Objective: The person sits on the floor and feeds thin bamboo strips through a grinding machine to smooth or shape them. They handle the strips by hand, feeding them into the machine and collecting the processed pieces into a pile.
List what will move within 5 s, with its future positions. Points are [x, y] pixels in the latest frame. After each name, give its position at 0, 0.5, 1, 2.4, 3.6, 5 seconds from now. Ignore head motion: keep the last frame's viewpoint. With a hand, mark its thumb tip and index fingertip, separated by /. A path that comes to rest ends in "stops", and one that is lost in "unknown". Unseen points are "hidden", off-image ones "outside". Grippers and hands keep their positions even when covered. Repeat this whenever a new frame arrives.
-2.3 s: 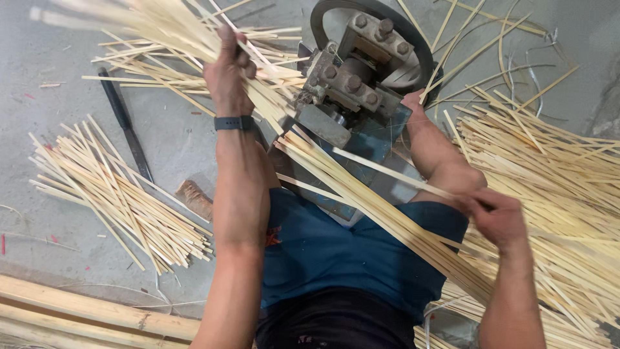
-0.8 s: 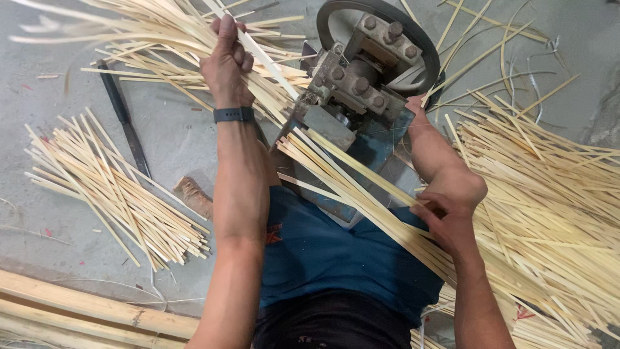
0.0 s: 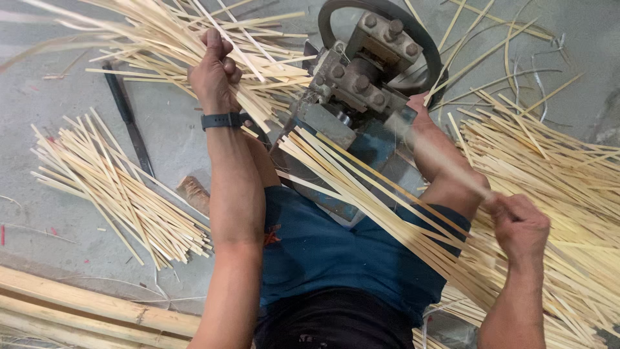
bunch of thin bamboo strips: [194, 50] [240, 41] [238, 39] [218, 43] [222, 40] [585, 103]
bamboo strip: [465, 176] [394, 128] [275, 36] hidden hidden hidden
left hand: [210, 30]/[214, 33] [279, 39]/[273, 41] [263, 24]/[267, 30] [248, 30]/[247, 36] [240, 33]/[246, 45] [453, 238]/[444, 190]
right hand: [482, 201]/[489, 197] [446, 167]/[454, 160] [417, 209]/[416, 206] [426, 212]/[426, 207] [389, 222]/[393, 201] [548, 106]/[547, 98]

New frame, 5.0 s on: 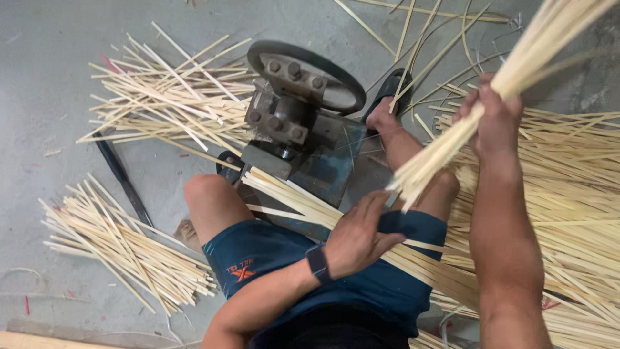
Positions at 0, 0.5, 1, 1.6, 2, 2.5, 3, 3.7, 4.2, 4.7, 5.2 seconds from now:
bunch of thin bamboo strips: [509, 82] [382, 52] stops
bamboo strip: hidden hidden [348, 207] [391, 168] [250, 113] [174, 85] [154, 90] hidden hidden hidden hidden
bamboo strip: hidden hidden hidden hidden hidden [356, 209] [419, 175] [339, 137] hidden hidden hidden
bamboo strip: hidden hidden hidden hidden hidden hidden hidden hidden [348, 205] [413, 183] [324, 137]
left hand: [401, 241]/[386, 194] [337, 248]/[335, 232] [230, 191]/[222, 189] [175, 84]/[178, 79] [203, 90]/[210, 82] [168, 85]/[175, 69] [151, 89]/[162, 87] [209, 83]/[215, 79] [209, 84]/[214, 80] stops
right hand: [483, 90]/[483, 81] [362, 162]/[367, 159] [363, 218]/[361, 212] [417, 174]/[415, 174] [381, 167]/[385, 164] [372, 222]/[374, 216] [447, 188]/[447, 189] [372, 211]/[379, 195] [364, 214]/[363, 207] [443, 198]/[444, 199] [386, 166]/[387, 163]

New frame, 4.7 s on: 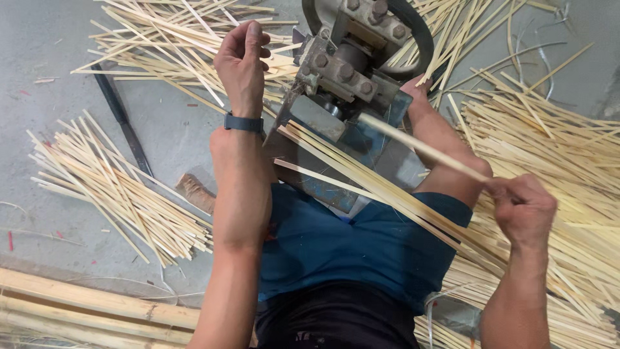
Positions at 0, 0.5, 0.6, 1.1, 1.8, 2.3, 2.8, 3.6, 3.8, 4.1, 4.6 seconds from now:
bamboo strip: [455, 165] [371, 105] [365, 102] [262, 28] [93, 129] hidden hidden hidden hidden hidden hidden
bamboo strip: hidden hidden hidden [389, 182] [465, 148] [445, 141] [380, 111] [220, 48] [202, 42] [229, 53] [233, 61]
bamboo strip: hidden hidden hidden hidden hidden hidden hidden [422, 179] [464, 163] [397, 125] [288, 59]
left hand: [254, 26]/[258, 25] [256, 27]/[262, 20] [255, 25]/[267, 18] [258, 24]/[271, 17] [82, 127]/[97, 122] [177, 276]/[182, 270] [195, 98]/[191, 90] [205, 34]/[218, 20] [205, 39]/[219, 30] [254, 35]/[256, 50] [260, 35]/[262, 23]
right hand: [487, 183]/[487, 184] [436, 143]/[436, 140] [436, 145]/[436, 142] [408, 191]/[409, 187] [492, 172]/[494, 176] [488, 167]/[492, 166] [438, 149]/[439, 143] [455, 194]/[453, 191] [487, 178]/[488, 178] [449, 153]/[452, 151] [416, 187]/[422, 179]

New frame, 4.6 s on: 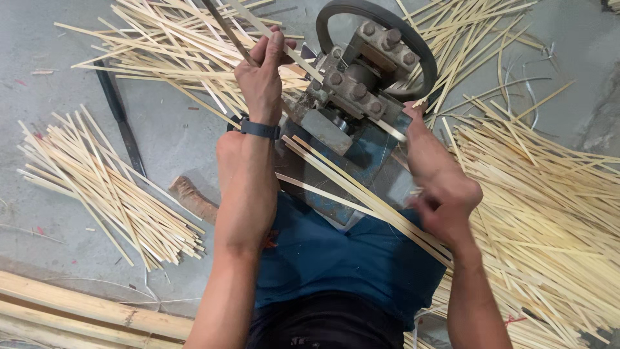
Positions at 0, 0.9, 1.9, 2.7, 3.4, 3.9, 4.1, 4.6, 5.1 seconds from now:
bamboo strip: [300, 62] [237, 55] hidden hidden hidden hidden hidden hidden hidden
bamboo strip: hidden [418, 196] [383, 120] hidden hidden hidden hidden hidden hidden
bamboo strip: hidden [386, 197] [386, 197] [417, 151] [265, 37] [240, 56] hidden hidden hidden
bamboo strip: hidden hidden hidden [372, 207] [374, 209] [422, 196] [449, 178] [377, 127] [266, 38]
left hand: [277, 36]/[279, 26] [215, 29]/[226, 23] [262, 32]/[260, 37] [266, 33]/[268, 51] [256, 30]/[257, 22] [207, 21]/[202, 16] [217, 29]/[225, 36] [281, 46]/[285, 43] [257, 32]/[255, 18]
right hand: [411, 196]/[417, 189] [452, 214]/[451, 212] [420, 193]/[420, 184] [450, 175]/[450, 174] [393, 220]/[393, 218] [451, 210]/[450, 213] [483, 200]/[484, 201] [443, 175]/[445, 175] [396, 219]/[397, 214]

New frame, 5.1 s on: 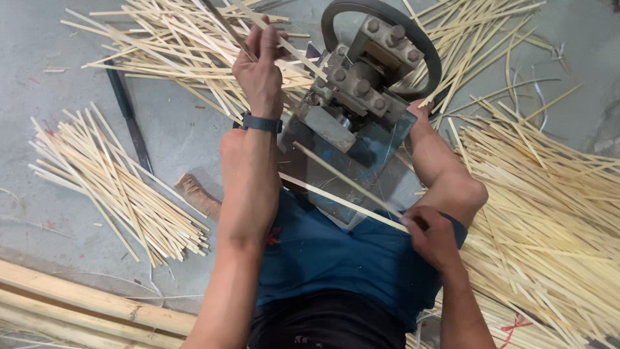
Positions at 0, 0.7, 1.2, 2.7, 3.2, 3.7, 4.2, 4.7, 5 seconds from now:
bamboo strip: [380, 204] [459, 177] [419, 150] hidden hidden hidden hidden hidden hidden
bamboo strip: [323, 193] [323, 193] [323, 193] [288, 50] [234, 46] [520, 137] hidden hidden hidden
left hand: [268, 31]/[266, 17] [209, 27]/[197, 27] [269, 32]/[272, 39] [270, 32]/[277, 37] [211, 17]/[239, 14] [397, 209]/[399, 198] [388, 227]/[402, 186] [386, 225]/[397, 203] [422, 221]/[432, 205]
right hand: [404, 220]/[405, 215] [481, 187]/[482, 191] [442, 178]/[446, 176] [427, 181]/[426, 183] [404, 202]/[402, 200] [424, 188]/[417, 179] [481, 116]/[489, 113] [418, 247]/[410, 286] [418, 245]/[403, 275]

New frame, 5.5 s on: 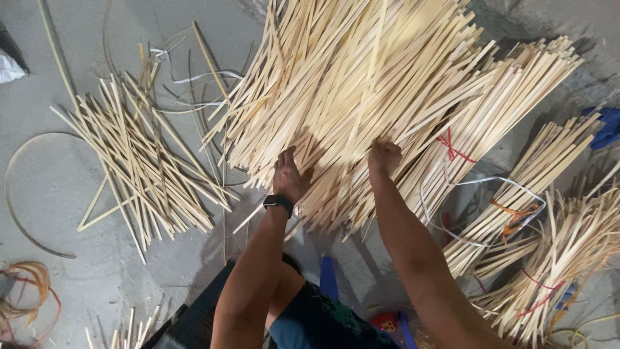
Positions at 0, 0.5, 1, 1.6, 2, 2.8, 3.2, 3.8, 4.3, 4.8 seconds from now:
thick bundle of bamboo strips: hidden hidden [386, 132] [369, 115] [366, 108] [317, 123] [159, 164] [187, 215] [193, 230] [134, 342]
left hand: [311, 171]/[292, 147] [293, 187]/[289, 182] [305, 185]/[275, 150] [314, 211]/[314, 183] [338, 187]/[313, 151] [303, 165]/[296, 113] [253, 205]/[216, 175] [214, 228]/[182, 207] [214, 257]/[146, 228] [145, 347]/outside
right hand: [369, 139]/[390, 142] [431, 115]/[429, 118] [352, 163]/[364, 171] [348, 142]/[351, 158] [331, 164]/[356, 156] [313, 207]/[316, 178] [228, 234]/[225, 178] [195, 226]/[183, 206] [219, 240]/[195, 215] [157, 323]/[109, 294]

